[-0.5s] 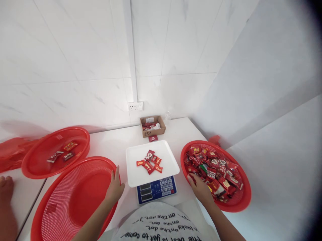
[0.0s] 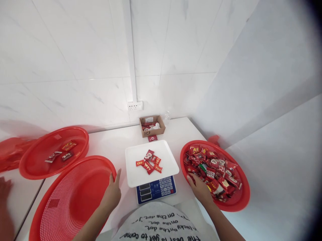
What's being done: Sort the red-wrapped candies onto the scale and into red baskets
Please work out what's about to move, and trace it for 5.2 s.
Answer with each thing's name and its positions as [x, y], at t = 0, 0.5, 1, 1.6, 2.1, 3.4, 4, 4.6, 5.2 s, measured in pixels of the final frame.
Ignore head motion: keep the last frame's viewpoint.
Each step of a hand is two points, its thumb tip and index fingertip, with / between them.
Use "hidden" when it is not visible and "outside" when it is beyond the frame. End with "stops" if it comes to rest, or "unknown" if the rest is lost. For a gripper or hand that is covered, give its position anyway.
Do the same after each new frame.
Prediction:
red plastic basket: [74, 200] [92, 166] [105, 140] [106, 137] [104, 131] [92, 149] [103, 145] stops

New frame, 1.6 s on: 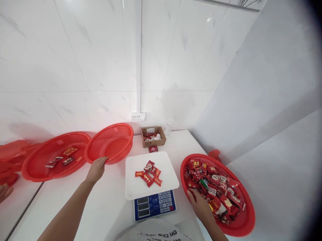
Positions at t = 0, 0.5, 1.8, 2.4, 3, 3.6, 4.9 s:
red plastic basket: [109, 144] [109, 139] [95, 156] [106, 152] stops
red candy with gold print: [147, 179] [147, 179] [147, 179] [147, 179] [147, 179] [147, 178] [141, 174]
left hand: [103, 163]/[110, 160] [102, 159]/[103, 157] [94, 176]/[101, 170] [109, 171]/[115, 167] [142, 179]/[145, 173] [141, 176]/[145, 172] [145, 179]/[143, 176]

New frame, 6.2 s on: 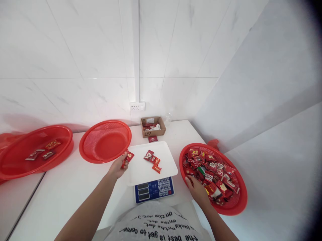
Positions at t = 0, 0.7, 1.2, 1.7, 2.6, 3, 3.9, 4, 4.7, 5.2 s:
red candy with gold print: [129, 157] [110, 148] stops
orange-red candy: [124, 164] [134, 164] [138, 165] [142, 166] [128, 160] [124, 156] [116, 149] stops
dark red candy with white print: [148, 155] [148, 155] [148, 155] [148, 155] [148, 155] [148, 155] [145, 161] [145, 161] [142, 171] [141, 173]
small red candy: [153, 159] [153, 159] [153, 159] [153, 159] [153, 159] [153, 159] hidden hidden [143, 161] [143, 161]
orange-red candy: [157, 169] [157, 169] [157, 169] [157, 169] [157, 166] [156, 167] [158, 166] [157, 166] [157, 166] [143, 172]
red candy with yellow lettering: [157, 161] [157, 161] [157, 161] [157, 161] [157, 161] [157, 161] [156, 163] [156, 163] [156, 164] [147, 163]
red candy packet with white stripe: hidden hidden [193, 174] [169, 173] [163, 177] [161, 176] [160, 172] [160, 172] [159, 174] [149, 176]
left hand: [127, 152]/[126, 155] [137, 166]/[135, 157] [143, 166]/[140, 162] [148, 163]/[145, 163] [133, 159]/[131, 156] unknown
right hand: [187, 178]/[186, 176] [187, 178]/[186, 176] [189, 171]/[188, 169] [168, 164]/[166, 163] [159, 169]/[160, 169] [158, 169]/[160, 168] [157, 164]/[158, 160] [157, 164]/[158, 157] [156, 166]/[156, 164] [146, 165]/[144, 161]

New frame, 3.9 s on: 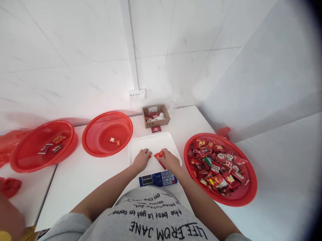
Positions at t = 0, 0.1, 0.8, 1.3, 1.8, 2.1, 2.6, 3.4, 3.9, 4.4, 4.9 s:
dark red candy with white print: [148, 153] [147, 153] [144, 164] [143, 166] [144, 168] [145, 167] [145, 173] [147, 172] [146, 174] [140, 168] [130, 160]
small red candy: hidden hidden [144, 155] [145, 155] [145, 156] [145, 157] [146, 157] [146, 158] [146, 159] [139, 156] [127, 149]
orange-red candy: [160, 159] [160, 159] [160, 158] [144, 167] [142, 167] [141, 167] [142, 166] [144, 166] [144, 168] [137, 162] [125, 155]
red candy with yellow lettering: [159, 155] [159, 155] [159, 156] [149, 158] [147, 160] [147, 159] [149, 162] [154, 160] [150, 165] [143, 158] [130, 149]
red candy packet with white stripe: [163, 165] [163, 165] [161, 167] [150, 172] [154, 175] [160, 172] [156, 175] [159, 172] [156, 176] stops
left hand: [150, 157]/[153, 155] [149, 156]/[151, 153] [141, 149]/[146, 152] [144, 150]/[151, 155] [146, 153]/[150, 155] [146, 157]/[147, 155] [153, 161]/[152, 161] [145, 154]/[150, 157] [148, 161]/[150, 158] [141, 155]/[142, 154] [128, 148]/[130, 148]
right hand: [160, 157]/[161, 153] [159, 157]/[161, 150] [159, 158]/[159, 156] [147, 161]/[146, 156] [149, 164]/[146, 157] [156, 161]/[154, 159] [152, 164]/[154, 167] [155, 162]/[158, 166] [152, 164]/[154, 169] [155, 165]/[155, 168] [155, 166]/[155, 168]

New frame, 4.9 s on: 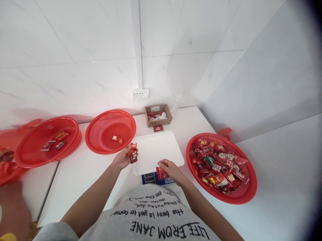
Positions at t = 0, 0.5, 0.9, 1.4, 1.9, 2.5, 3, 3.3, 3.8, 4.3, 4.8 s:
dark red candy with white print: [134, 157] [147, 160] [149, 161] stops
small red candy: [131, 147] [141, 148] [139, 147] [140, 153] [131, 148] [129, 143] [127, 139] stops
orange-red candy: [130, 152] [145, 155] [144, 148] [146, 153] [146, 153] [146, 153] [146, 152] [144, 150] [121, 137] stops
red candy with yellow lettering: [134, 147] [147, 147] [151, 150] [151, 150] [151, 150] [151, 150] [151, 150] [151, 150] [151, 150] [151, 150] [155, 154]
left hand: [132, 145]/[134, 145] [145, 147]/[144, 147] [143, 148]/[141, 146] [140, 153]/[140, 151] [128, 147]/[130, 148] [117, 138]/[118, 137] [147, 153]/[147, 150] [146, 151]/[144, 151] [125, 137]/[124, 138] [144, 147]/[142, 145] [153, 161]/[158, 158]

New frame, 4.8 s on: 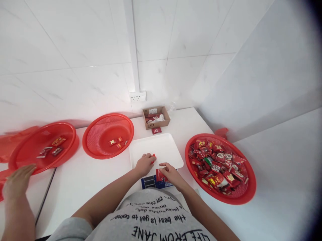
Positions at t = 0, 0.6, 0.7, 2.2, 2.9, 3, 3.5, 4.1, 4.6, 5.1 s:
dark red candy with white print: [150, 165] [152, 167] [151, 166] [114, 137] stops
red candy with yellow lettering: [153, 157] [157, 168] [156, 168] [153, 171] [148, 164] [139, 154] [124, 133] stops
red candy packet with white stripe: [160, 175] [162, 176] [161, 176] [158, 181] [160, 179] [161, 177] [156, 169] [155, 170] [152, 173] [154, 174]
left hand: [152, 164]/[157, 160] [157, 172]/[158, 169] [157, 173]/[157, 168] [153, 167]/[151, 171] [146, 159]/[144, 164] [137, 151]/[136, 155] [148, 163]/[149, 163] [154, 168]/[152, 170] [155, 170]/[153, 174] [154, 168]/[154, 178]
right hand: [160, 168]/[159, 166] [160, 165]/[160, 169] [161, 166]/[160, 170] [155, 172]/[159, 176] [157, 169]/[159, 174] [159, 167]/[160, 172] [157, 170]/[156, 162] [157, 169]/[159, 172] [153, 172]/[156, 177] [152, 174]/[153, 182]

